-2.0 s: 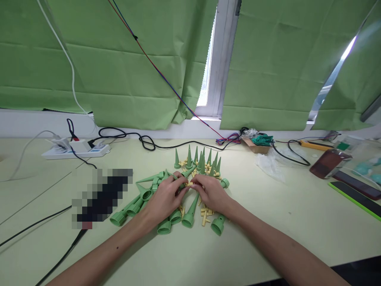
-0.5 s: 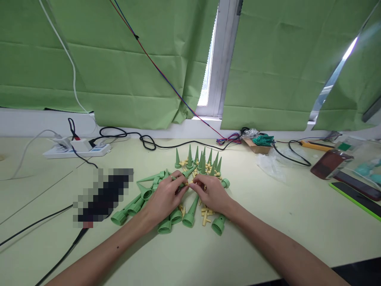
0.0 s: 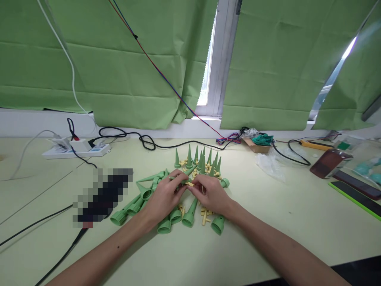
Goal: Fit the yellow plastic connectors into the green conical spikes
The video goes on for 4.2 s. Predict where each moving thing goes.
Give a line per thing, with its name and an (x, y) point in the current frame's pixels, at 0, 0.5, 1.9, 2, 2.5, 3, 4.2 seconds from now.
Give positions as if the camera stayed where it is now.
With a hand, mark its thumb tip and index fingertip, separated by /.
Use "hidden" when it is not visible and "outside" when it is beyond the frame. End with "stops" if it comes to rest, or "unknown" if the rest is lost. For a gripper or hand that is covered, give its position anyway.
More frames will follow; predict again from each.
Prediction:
green conical spike: (181, 184) (181, 185) (182, 185) (181, 185) (182, 183) (185, 187) (173, 166)
left hand: (186, 183)/(190, 182) (187, 184)/(191, 185) (187, 183)/(190, 188) (187, 184)/(190, 189) (185, 185)/(192, 179) (183, 192)/(193, 168) (197, 205)/(189, 213)
right hand: (190, 188)/(195, 191) (190, 189)/(198, 193) (189, 187)/(194, 192) (189, 187)/(195, 192) (188, 187)/(190, 184) (188, 187)/(185, 187) (171, 158)/(173, 162)

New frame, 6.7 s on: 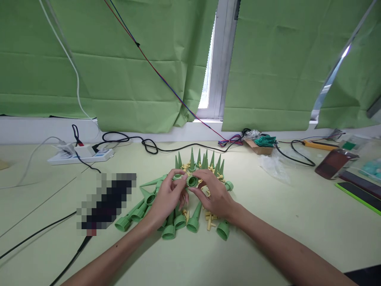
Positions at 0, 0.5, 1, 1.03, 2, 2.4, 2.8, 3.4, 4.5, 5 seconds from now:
green conical spike: (190, 181) (179, 181) (179, 182) (179, 182) (180, 183) (182, 186) (185, 189) (188, 188) (187, 191) (187, 191)
yellow plastic connector: hidden hidden hidden hidden hidden hidden (195, 190) (196, 189) (197, 183) (197, 187)
left hand: (189, 176)/(189, 176) (179, 171)/(175, 170) (179, 176)/(177, 172) (179, 176)/(177, 172) (181, 176)/(179, 173) (182, 177)/(180, 174) (189, 183)/(189, 177) (191, 185)/(184, 163) (189, 182)/(183, 185) (189, 183)/(185, 185)
right hand: (194, 189)/(191, 176) (195, 185)/(191, 180) (195, 184)/(188, 181) (194, 183)/(187, 180) (199, 184)/(183, 180) (204, 191)/(191, 193) (203, 192)/(193, 194) (199, 190)/(192, 191) (201, 185)/(191, 182) (198, 187)/(190, 183)

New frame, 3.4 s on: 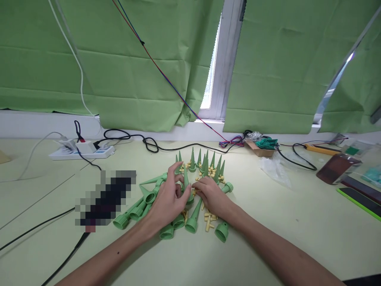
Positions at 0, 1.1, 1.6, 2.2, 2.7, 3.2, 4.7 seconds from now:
left hand: (190, 184)/(184, 162) (188, 181)/(182, 185) (188, 182)/(184, 185) (189, 182)/(183, 187) (190, 182)/(184, 186) (190, 184)/(186, 187) (190, 178)/(184, 180)
right hand: (199, 190)/(191, 191) (200, 185)/(191, 181) (197, 187)/(190, 183) (197, 186)/(192, 184) (196, 186)/(192, 185) (196, 186)/(193, 188) (196, 185)/(193, 189)

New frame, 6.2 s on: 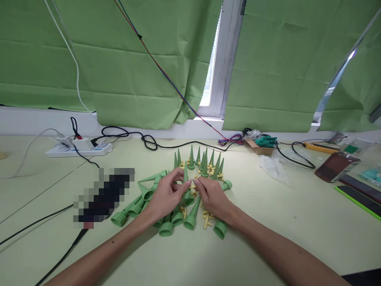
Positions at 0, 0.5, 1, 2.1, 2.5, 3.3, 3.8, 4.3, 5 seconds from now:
left hand: (191, 180)/(184, 182) (191, 180)/(183, 182) (190, 181)/(183, 182) (191, 180)/(184, 182) (190, 179)/(184, 181) (193, 184)/(187, 186) (183, 178)/(190, 179) (187, 174)/(188, 178) (191, 180)/(191, 172)

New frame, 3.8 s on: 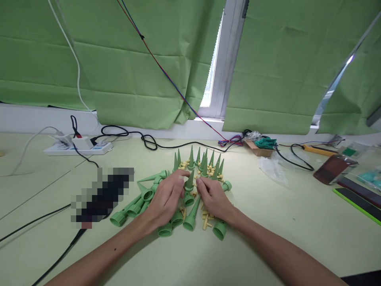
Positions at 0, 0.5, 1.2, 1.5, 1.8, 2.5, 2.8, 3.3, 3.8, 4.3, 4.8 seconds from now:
green conical spike: (189, 183) (190, 180) (192, 185) (194, 185) (194, 185) (195, 183) (194, 185) (195, 188) (195, 189) (195, 189) (193, 185)
left hand: (183, 178)/(190, 179) (187, 174)/(188, 179) (192, 181)/(191, 173) (193, 185)/(193, 173) (193, 188)/(194, 175) (191, 189)/(196, 185) (188, 190)/(195, 190) (186, 190)/(195, 192) (188, 191)/(193, 195) (186, 192)/(193, 195) (193, 196)/(196, 189)

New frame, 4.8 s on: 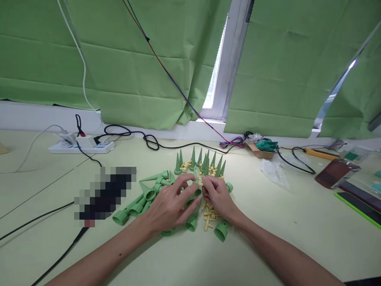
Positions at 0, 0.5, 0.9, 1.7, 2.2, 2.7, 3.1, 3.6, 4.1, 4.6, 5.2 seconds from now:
left hand: (195, 197)/(199, 189) (192, 185)/(191, 186) (195, 188)/(193, 190) (193, 188)/(198, 175) (197, 183)/(195, 176) (198, 189)/(196, 181) (196, 192)/(199, 188) (194, 195)/(200, 190) (189, 177)/(187, 193) (195, 182)/(188, 194) (197, 192)/(197, 189)

